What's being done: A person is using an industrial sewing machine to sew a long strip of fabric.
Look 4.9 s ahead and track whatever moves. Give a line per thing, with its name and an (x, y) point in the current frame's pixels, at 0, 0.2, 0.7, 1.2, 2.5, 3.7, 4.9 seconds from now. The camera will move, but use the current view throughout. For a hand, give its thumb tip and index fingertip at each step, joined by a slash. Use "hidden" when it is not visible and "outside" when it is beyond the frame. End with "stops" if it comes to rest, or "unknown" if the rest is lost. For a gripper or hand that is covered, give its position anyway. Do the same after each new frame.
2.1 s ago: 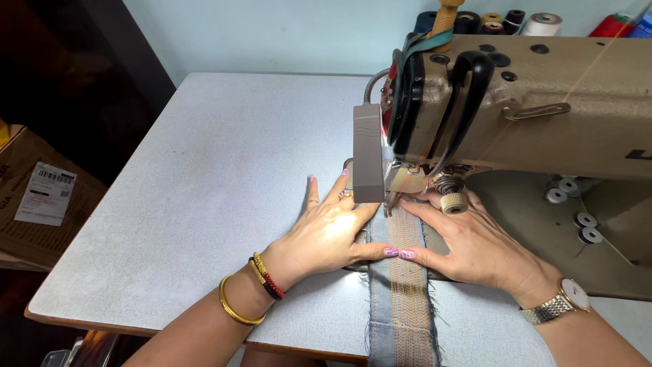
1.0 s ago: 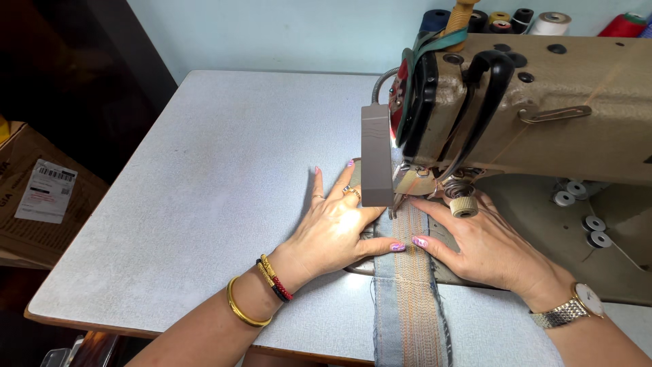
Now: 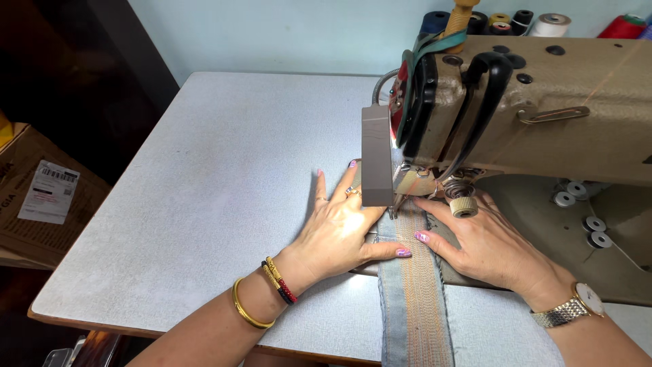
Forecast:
long denim strip with orange stitching: (412, 265) (410, 260) (406, 254) (405, 251) (404, 228) (404, 209) (396, 163)
left hand: (404, 253)/(402, 187) (402, 249)/(383, 216) (394, 233)/(374, 209) (400, 241)/(375, 223) (397, 256)/(394, 199) (402, 255)/(398, 191) (384, 226)/(373, 222)
right hand: (423, 234)/(416, 200) (422, 234)/(413, 199) (420, 236)/(414, 200) (417, 241)/(411, 200) (418, 241)/(411, 199) (422, 241)/(411, 215) (426, 230)/(412, 219)

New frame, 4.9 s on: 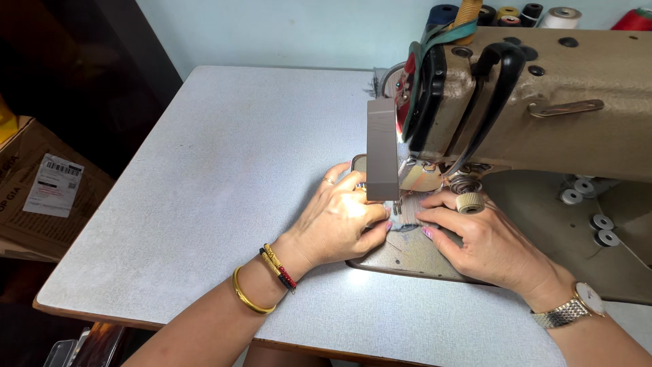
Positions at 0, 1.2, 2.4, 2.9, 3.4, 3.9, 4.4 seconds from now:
long denim strip with orange stitching: (401, 159) (297, 137) (400, 304) (396, 297) (391, 280) (393, 265) (395, 270)
left hand: (388, 223)/(377, 219) (342, 175)/(325, 172) (413, 351)/(400, 275) (413, 346)/(398, 257) (409, 310)/(381, 222) (414, 280)/(388, 197) (408, 256)/(408, 181)
right hand: (431, 227)/(417, 216) (428, 231)/(418, 231) (445, 230)/(411, 220) (446, 226)/(413, 209) (450, 226)/(415, 210) stops

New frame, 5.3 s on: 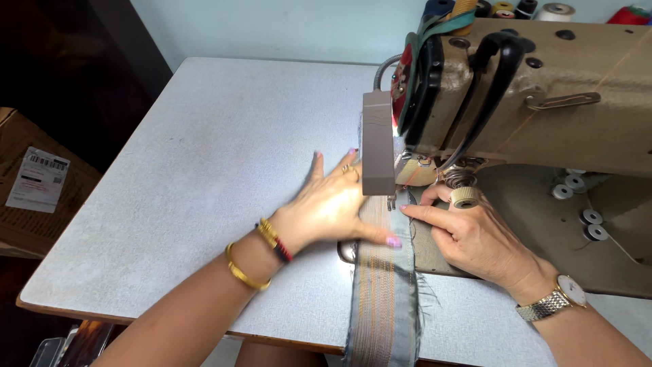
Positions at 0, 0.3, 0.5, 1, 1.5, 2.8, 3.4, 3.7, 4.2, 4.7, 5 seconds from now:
long denim strip with orange stitching: (385, 257) (386, 241) (386, 235) (384, 222) (380, 212) (386, 226) (385, 218) (384, 210) (384, 203) stops
left hand: (397, 248)/(400, 167) (392, 271)/(379, 195) (393, 265)/(381, 192) (391, 251)/(396, 172) (389, 229)/(393, 163) (398, 278)/(379, 197) (397, 254)/(393, 177) (397, 238)/(403, 173) (398, 227)/(400, 162) (402, 285)/(382, 216) (399, 279)/(380, 209)
right hand: (439, 218)/(405, 209) (440, 221)/(404, 213) (439, 219)/(404, 210) (439, 215)/(405, 206) (442, 213)/(406, 202) (444, 216)/(404, 199) (445, 214)/(409, 196) (446, 213)/(408, 197) (443, 212)/(409, 203) (439, 213)/(407, 211) (444, 215)/(405, 202)

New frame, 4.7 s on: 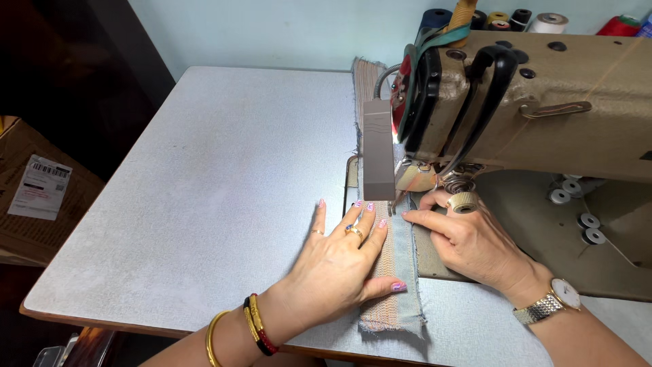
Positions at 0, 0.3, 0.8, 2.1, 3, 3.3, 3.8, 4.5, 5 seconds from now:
long denim strip with orange stitching: (387, 208) (387, 206) (387, 205) (395, 161) (394, 152) (392, 146) (291, 150) (381, 297) (407, 294)
left hand: (403, 290)/(383, 222) (400, 284)/(381, 215) (395, 264)/(381, 200) (398, 220)/(383, 176) (385, 200)/(382, 163) (386, 191)/(375, 151) (376, 229)/(331, 203) (366, 312)/(382, 239) (403, 323)/(385, 238)
right hand: (438, 219)/(407, 216) (443, 220)/(405, 208) (429, 223)/(406, 221) (430, 226)/(406, 232) (439, 225)/(405, 212) (437, 219)/(402, 199) (418, 234)/(388, 221) (437, 226)/(412, 229) (420, 233)/(416, 225)

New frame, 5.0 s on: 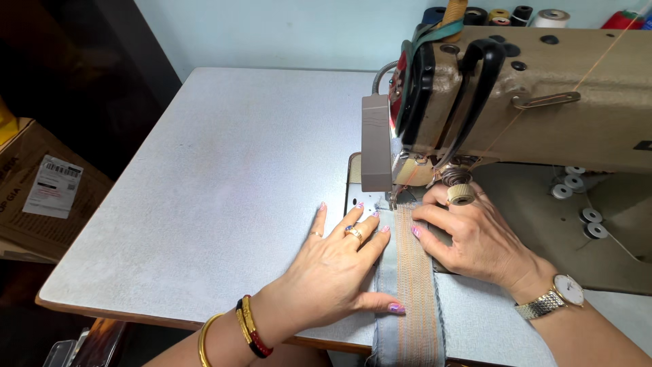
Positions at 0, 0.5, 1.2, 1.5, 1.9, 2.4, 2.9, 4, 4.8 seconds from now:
long denim strip with orange stitching: (406, 285) (404, 278) (408, 271) (407, 263) (406, 259) (406, 260) (408, 256) (406, 250) (407, 243)
left hand: (402, 313)/(385, 231) (398, 298)/(382, 215) (398, 264)/(384, 189) (397, 250)/(394, 178) (395, 229)/(390, 168) (398, 238)/(399, 176) (403, 272)/(383, 217) (397, 229)/(391, 174) (396, 241)/(400, 182)
right hand: (420, 226)/(416, 218) (421, 223)/(414, 207) (423, 218)/(411, 193) (423, 219)/(410, 191) (420, 228)/(410, 195) (410, 240)/(408, 192) (416, 227)/(411, 190) (415, 233)/(410, 195) (421, 226)/(412, 192)

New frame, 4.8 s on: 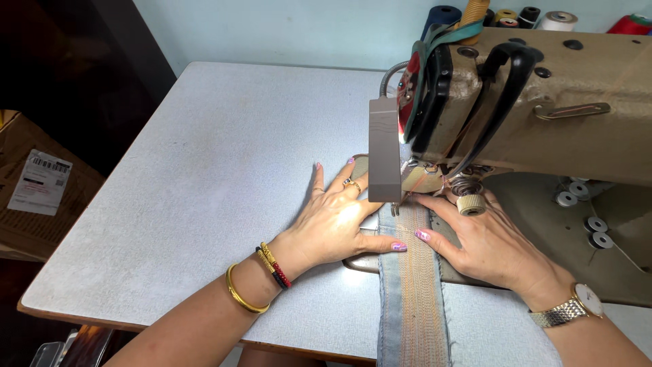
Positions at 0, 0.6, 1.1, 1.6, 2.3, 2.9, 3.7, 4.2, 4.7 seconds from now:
long denim strip with orange stitching: (410, 251) (410, 238) (407, 235) (406, 224) (405, 213) (406, 203) (403, 163) (402, 156) (401, 149)
left hand: (399, 249)/(403, 187) (400, 240)/(377, 218) (389, 222)/(394, 194) (396, 241)/(376, 219) (397, 253)/(373, 224) (401, 240)/(381, 209) (395, 223)/(379, 219) (381, 214)/(375, 212) (387, 165)/(391, 140)
right hand: (424, 233)/(415, 197) (420, 239)/(414, 212) (418, 244)/(410, 207) (418, 239)/(410, 200) (423, 232)/(415, 198) (417, 237)/(410, 203) (419, 229)/(407, 212) (421, 229)/(404, 209) (415, 234)/(405, 203)

